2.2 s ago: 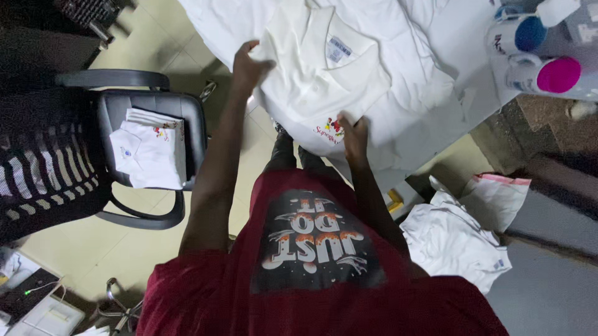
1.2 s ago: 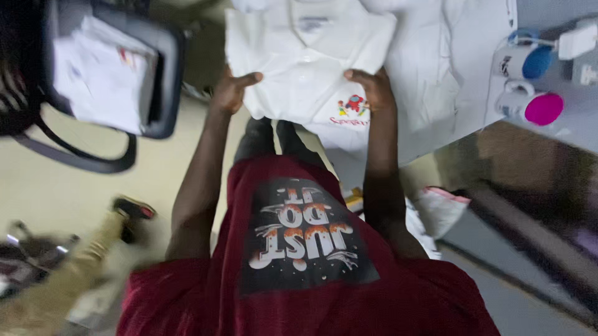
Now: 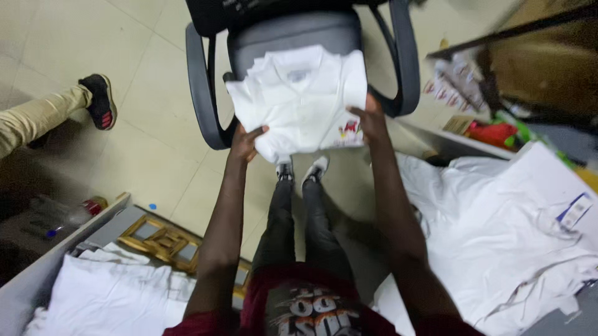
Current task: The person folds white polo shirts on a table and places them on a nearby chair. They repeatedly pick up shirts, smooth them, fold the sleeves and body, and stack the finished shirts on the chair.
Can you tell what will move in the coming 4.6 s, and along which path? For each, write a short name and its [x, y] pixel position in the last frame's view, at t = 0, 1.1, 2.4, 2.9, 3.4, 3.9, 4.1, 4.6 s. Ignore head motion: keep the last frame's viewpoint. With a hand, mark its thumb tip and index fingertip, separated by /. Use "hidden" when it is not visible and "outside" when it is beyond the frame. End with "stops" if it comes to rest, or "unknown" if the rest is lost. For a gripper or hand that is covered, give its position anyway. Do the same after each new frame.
folded white polo shirt with red logo: [301, 105] [293, 99] [188, 100] stops
white polo shirt with blue hang tag: [495, 238] [495, 238] [495, 238] [495, 238] [452, 131] [423, 114] [417, 135] [435, 164]
left hand: [272, 127]/[261, 109] [294, 117]/[275, 93] [356, 145]/[366, 125] [378, 93]/[383, 65] [376, 57]/[377, 46] [391, 157]/[404, 146] [379, 196]/[391, 196] [405, 153]/[393, 157]
right hand: [342, 111]/[349, 95] [295, 110]/[306, 82] [374, 169]/[393, 160] [427, 152]/[439, 141] [439, 149]/[442, 143] [443, 142]/[438, 143] [430, 151]/[433, 148] [412, 193]/[416, 183]

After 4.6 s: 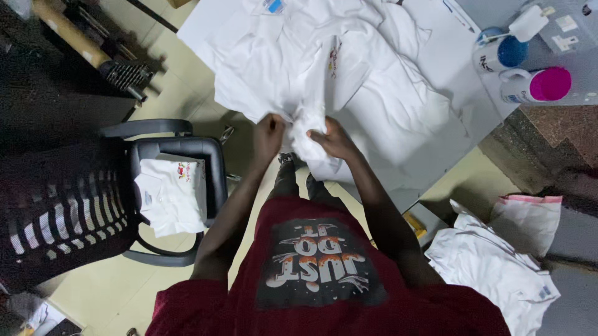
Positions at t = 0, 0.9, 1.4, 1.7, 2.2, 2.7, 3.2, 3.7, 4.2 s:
white polo shirt with blue hang tag: [322, 98] [332, 120] [331, 116] [322, 67] [300, 131] [338, 128] [396, 54] [327, 118] [296, 120]
left hand: [285, 118]/[283, 125] [295, 104]/[282, 96] [284, 82]/[290, 66] [244, 66]/[243, 55] [243, 120]/[242, 110] [282, 137]/[290, 96] outside [247, 114]/[254, 114] [231, 135]/[233, 128]
right hand: [309, 137]/[307, 128] [354, 104]/[360, 91] [355, 113]/[357, 101] [369, 61]/[409, 31] [357, 148]/[361, 129] [386, 155]/[389, 146] [542, 108]/[561, 100] [360, 174]/[364, 170] [321, 92]/[328, 80]

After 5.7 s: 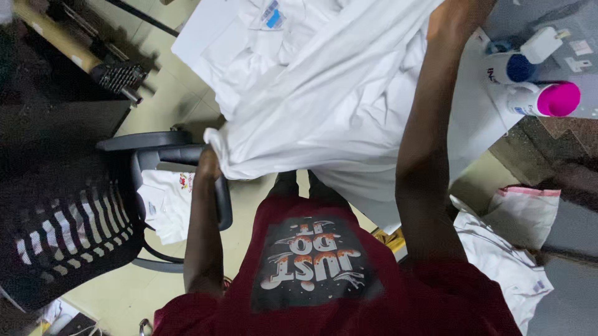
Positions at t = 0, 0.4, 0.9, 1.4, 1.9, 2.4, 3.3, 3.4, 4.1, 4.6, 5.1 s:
white polo shirt with blue hang tag: [332, 98] [315, 103] [327, 97] [339, 106] [361, 80] [349, 96] [334, 109] [327, 111] [337, 117] [341, 96] [321, 93]
left hand: [221, 136]/[222, 138] [224, 123]/[212, 128] [329, 74]/[312, 48] [320, 56]/[317, 40] outside [270, 131]/[265, 135] [202, 83]/[202, 91] [197, 81]/[200, 84] [221, 132]/[215, 131] [268, 168]/[262, 170] [263, 169]/[261, 164]

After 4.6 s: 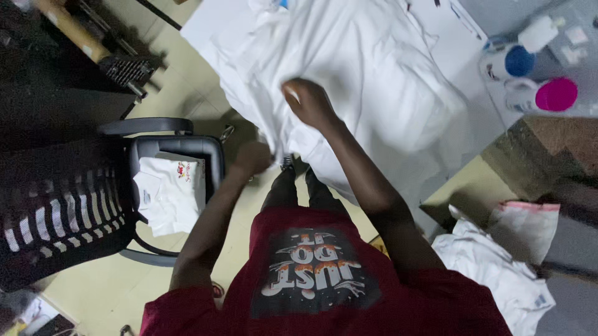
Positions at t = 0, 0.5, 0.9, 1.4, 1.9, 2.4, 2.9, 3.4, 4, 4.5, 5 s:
white polo shirt with blue hang tag: [346, 89] [327, 81] [324, 82] [324, 79] [328, 96] [334, 100] [325, 94] [329, 90] [335, 102] [339, 103] [338, 109]
left hand: [270, 157]/[264, 159] [265, 153]/[263, 149] [248, 147]/[244, 140] [233, 132]/[240, 132] [246, 135]/[248, 131] [244, 135]/[245, 133] [245, 154]/[255, 141] [219, 159]/[224, 156] [195, 180]/[207, 177] [186, 179]/[194, 172] [186, 171]/[194, 170]
right hand: [287, 92]/[284, 92] [296, 54]/[293, 46] [264, 33]/outside [243, 161]/[259, 154] [258, 174]/[275, 174] [258, 153]/[268, 151] [253, 147]/[256, 151] [260, 171]/[262, 156] [342, 192]/[349, 184] [359, 207]/[361, 206] [365, 209]/[366, 201]

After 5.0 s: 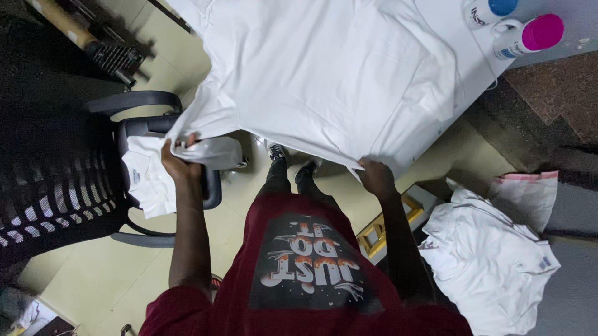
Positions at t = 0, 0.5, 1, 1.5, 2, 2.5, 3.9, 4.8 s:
white polo shirt with blue hang tag: [322, 70] [335, 73] [348, 55] [342, 51] [339, 53] [336, 41] [327, 48] [324, 40]
left hand: [172, 139]/[181, 140] [168, 74]/[182, 68] [273, 9]/[272, 1] [229, 54]/[226, 49] [227, 44]/[227, 30] [225, 33]/[219, 23] [288, 89]/[294, 91] [271, 41]/[274, 41]
right hand: [357, 175]/[358, 168] [364, 163]/[373, 169] [397, 134]/[403, 140] [390, 157]/[396, 155] [392, 150]/[402, 147] [374, 131]/[387, 124] [316, 75]/[307, 83] [299, 100]/[306, 96]

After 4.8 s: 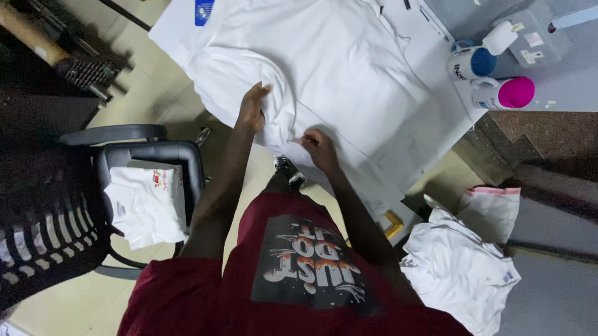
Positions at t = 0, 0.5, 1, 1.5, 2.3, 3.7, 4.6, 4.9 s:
left hand: [270, 85]/[272, 83] [282, 94]/[273, 92] [269, 83]/[266, 77] [260, 81]/[257, 80] [236, 53]/[247, 49] [229, 58]/[232, 54] [309, 129]/[304, 124] [322, 136]/[307, 120]
right hand: [297, 141]/[303, 134] [282, 151]/[282, 144] [304, 134]/[305, 134] [287, 147]/[290, 147] [325, 145]/[326, 141] [350, 162]/[354, 158] [360, 154]/[368, 146] [364, 161]/[370, 159]

